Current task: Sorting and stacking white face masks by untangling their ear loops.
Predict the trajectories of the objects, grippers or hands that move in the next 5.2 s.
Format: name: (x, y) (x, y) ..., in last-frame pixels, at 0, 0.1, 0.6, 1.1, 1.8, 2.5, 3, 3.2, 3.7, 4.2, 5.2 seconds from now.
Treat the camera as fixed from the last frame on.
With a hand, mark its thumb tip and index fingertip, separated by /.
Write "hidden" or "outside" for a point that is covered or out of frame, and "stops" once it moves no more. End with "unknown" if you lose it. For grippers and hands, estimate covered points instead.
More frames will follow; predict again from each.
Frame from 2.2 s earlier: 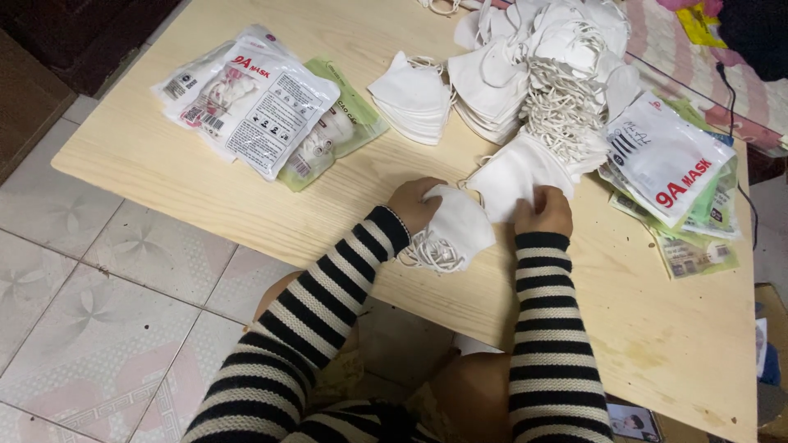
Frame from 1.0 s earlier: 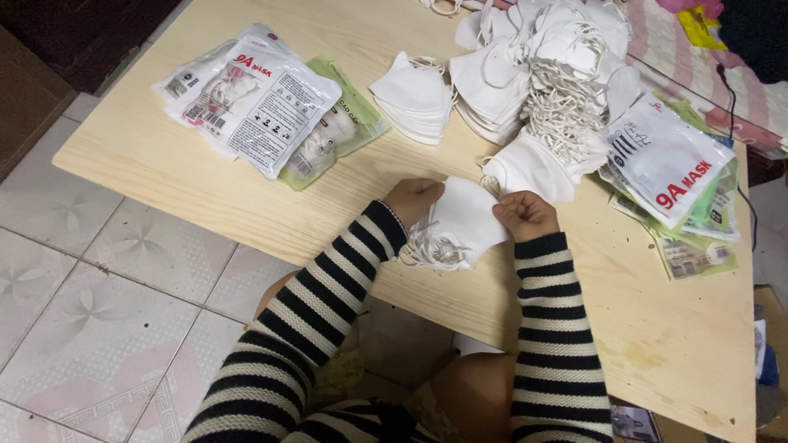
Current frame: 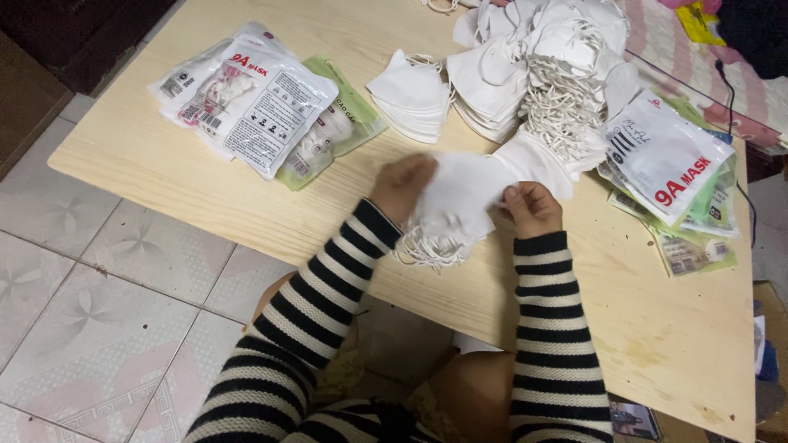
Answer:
bundle of white face masks: (438, 241) (438, 241) (434, 230) (520, 183) (519, 186) (519, 186) (519, 186) (519, 186) hidden hidden hidden
stack of white face masks: hidden hidden hidden hidden hidden (459, 230) (454, 212) (457, 215) (443, 211) (455, 223) (454, 216)
white face mask: (462, 191) (442, 156) (427, 151) (449, 206) (441, 192) hidden hidden hidden hidden hidden hidden
white face mask: hidden hidden hidden (530, 177) (533, 191) (461, 227) (456, 209) (460, 212) (446, 207) hidden hidden
white face mask: hidden hidden hidden hidden hidden hidden (529, 183) (529, 185) (510, 206) (461, 220) (459, 213)
left hand: (440, 167)/(442, 162) (404, 135)/(411, 138) (390, 133)/(396, 134) (434, 175)/(439, 176) (431, 171)/(437, 166) (447, 180)/(458, 187) (443, 180)/(448, 176) (439, 183)/(445, 181) (434, 177)/(440, 175) (447, 185)/(452, 182) (440, 185)/(444, 183)
right hand: (503, 187)/(508, 192) (491, 192)/(496, 188) (435, 228)/(454, 199) (526, 198)/(557, 172) (561, 186)/(573, 181) (479, 203)/(483, 199) (534, 200)/(560, 181) (534, 207)/(561, 188) (537, 183)/(554, 181) (480, 200)/(490, 196) (537, 204)/(548, 200)

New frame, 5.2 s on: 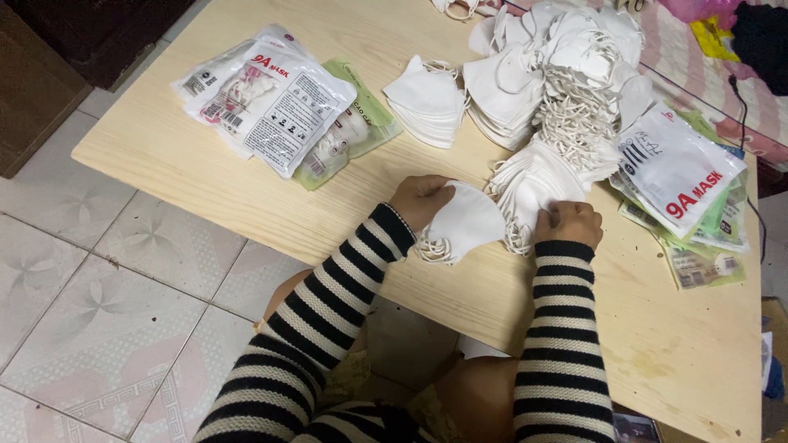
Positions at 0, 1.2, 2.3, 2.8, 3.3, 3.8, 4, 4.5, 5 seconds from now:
stack of white face masks: (462, 221) (455, 218) (457, 203) (469, 225) (476, 229) (471, 214) (478, 230) (472, 240) (465, 246)
white face mask: (537, 191) (532, 195) (455, 199) (468, 220) (475, 224) (469, 210) hidden hidden hidden
white face mask: hidden hidden hidden (534, 205) (534, 205) (559, 214) (507, 235) (475, 238) (470, 244)
left hand: (448, 190)/(452, 189) (445, 182)/(450, 177) (452, 177)/(455, 165) (465, 218)/(480, 187) (459, 212)/(470, 200) (465, 200)/(467, 202) (471, 188)/(475, 203) (463, 211)/(465, 212) (456, 214)/(458, 213)
right hand: (544, 213)/(555, 209) (539, 216)/(550, 212) (474, 188)/(499, 167) (472, 210)/(484, 194) (520, 227)/(539, 210) (571, 221)/(576, 224) (528, 230)/(534, 221) (530, 218)/(537, 212) (533, 235)/(555, 223)

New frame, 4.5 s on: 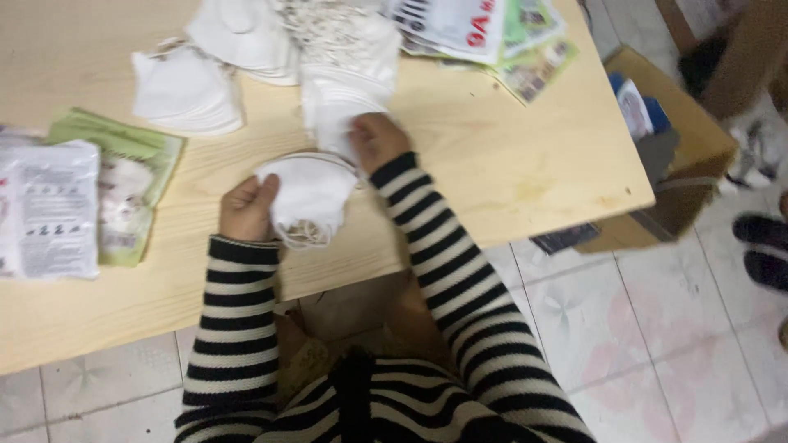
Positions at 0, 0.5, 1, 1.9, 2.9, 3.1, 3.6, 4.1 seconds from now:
white face mask: hidden (354, 133) (359, 127) (331, 180) (318, 188) stops
right hand: (351, 132)/(354, 122) (373, 142)/(384, 116) (374, 139)/(387, 112) (344, 150)/(348, 133) (336, 158)/(339, 148) (327, 164)/(331, 155) (381, 141)/(393, 119) (384, 130)/(390, 125)

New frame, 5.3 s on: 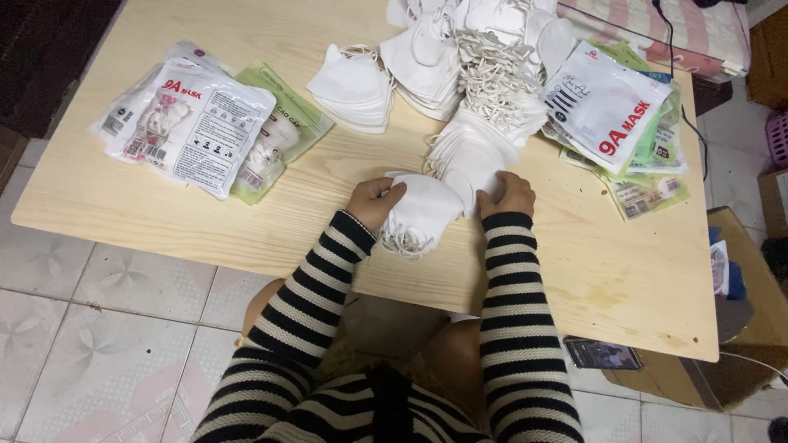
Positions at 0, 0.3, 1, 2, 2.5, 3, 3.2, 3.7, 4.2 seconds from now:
white face mask: (473, 170) (470, 175) (431, 210) (425, 212) (424, 211) hidden hidden hidden hidden
white face mask: hidden hidden (474, 162) (474, 162) (475, 165) (459, 182) (432, 201) (439, 196) (428, 205)
left hand: (407, 180)/(409, 183) (405, 180)/(407, 182) (396, 174)/(404, 186) (408, 183)/(407, 181) (401, 193)/(410, 164) (399, 171)/(406, 173) (398, 166)/(407, 178) (393, 173)/(398, 177) (404, 178)/(400, 179)
right hand: (480, 194)/(500, 175) (478, 192)/(491, 187) (445, 212)/(451, 211) (494, 186)/(507, 180) (509, 174)/(514, 170) (492, 184)/(503, 173) (467, 191)/(473, 183) (481, 187)/(486, 180) (461, 191)/(464, 187)

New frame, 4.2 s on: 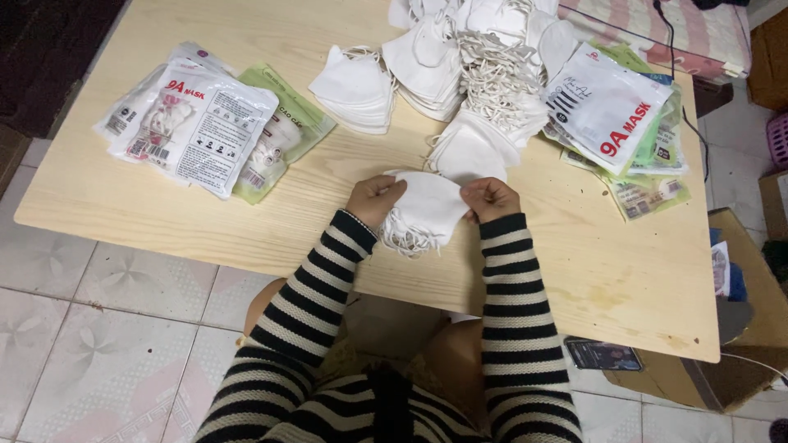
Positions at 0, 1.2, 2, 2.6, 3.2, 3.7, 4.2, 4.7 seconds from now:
white face mask: (474, 151) (435, 194) (425, 199) hidden hidden hidden hidden hidden
white face mask: hidden (475, 146) (472, 153) (446, 191) (429, 203) (427, 202) hidden hidden
white face mask: hidden hidden hidden hidden (474, 151) (479, 153) (437, 203) (434, 204)
right hand: (463, 193)/(465, 188) (468, 186)/(473, 185) (484, 186)/(499, 179) (482, 185)/(490, 181) (487, 180)/(494, 178) (516, 167)/(521, 168) (469, 191)/(478, 186) (492, 174)/(503, 166)

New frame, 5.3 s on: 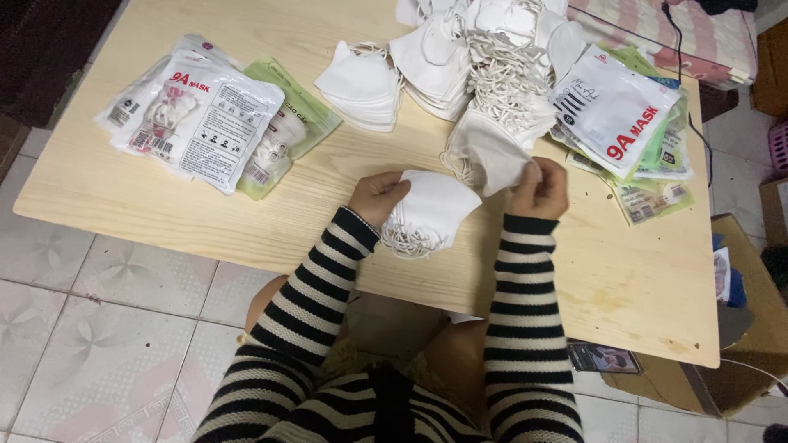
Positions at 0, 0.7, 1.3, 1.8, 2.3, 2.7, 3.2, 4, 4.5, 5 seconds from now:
white face mask: (495, 154) (439, 204) (437, 205) (437, 205) hidden hidden hidden hidden hidden hidden
white face mask: hidden (486, 144) (486, 144) (495, 149) (470, 197) (437, 206) (437, 207) (436, 208) hidden hidden
white face mask: hidden hidden hidden hidden (484, 142) (484, 142) (484, 142) (483, 145) (440, 206) (437, 208)
right hand: (534, 164)/(534, 162) (474, 190)/(477, 188) (501, 169)/(526, 146) (532, 159)/(539, 159) (494, 184)/(503, 179) (471, 187)/(474, 185) (500, 173)/(519, 152) (510, 165)/(517, 164) (474, 198)/(484, 188) (484, 179)/(492, 168)

